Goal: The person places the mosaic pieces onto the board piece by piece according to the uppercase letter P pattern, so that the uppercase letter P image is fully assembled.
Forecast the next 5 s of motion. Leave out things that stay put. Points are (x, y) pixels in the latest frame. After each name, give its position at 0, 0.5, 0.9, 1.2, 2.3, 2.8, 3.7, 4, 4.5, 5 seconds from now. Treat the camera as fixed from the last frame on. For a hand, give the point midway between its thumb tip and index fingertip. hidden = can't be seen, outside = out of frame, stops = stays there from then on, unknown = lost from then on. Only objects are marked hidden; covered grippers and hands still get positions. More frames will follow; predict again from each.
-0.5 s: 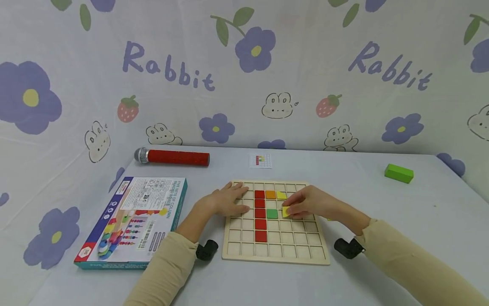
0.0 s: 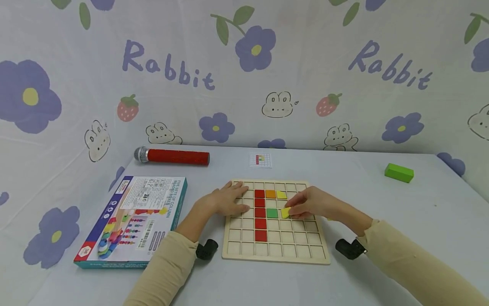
yellow square tile: (332, 217) (332, 217) (332, 217) (332, 217) (333, 215) (332, 214) (334, 208) (328, 202) (306, 199) (290, 201)
right hand: (286, 204) (285, 202) (295, 198) (306, 192) (324, 207) (324, 207) (326, 203) (323, 196) (305, 193) (291, 193)

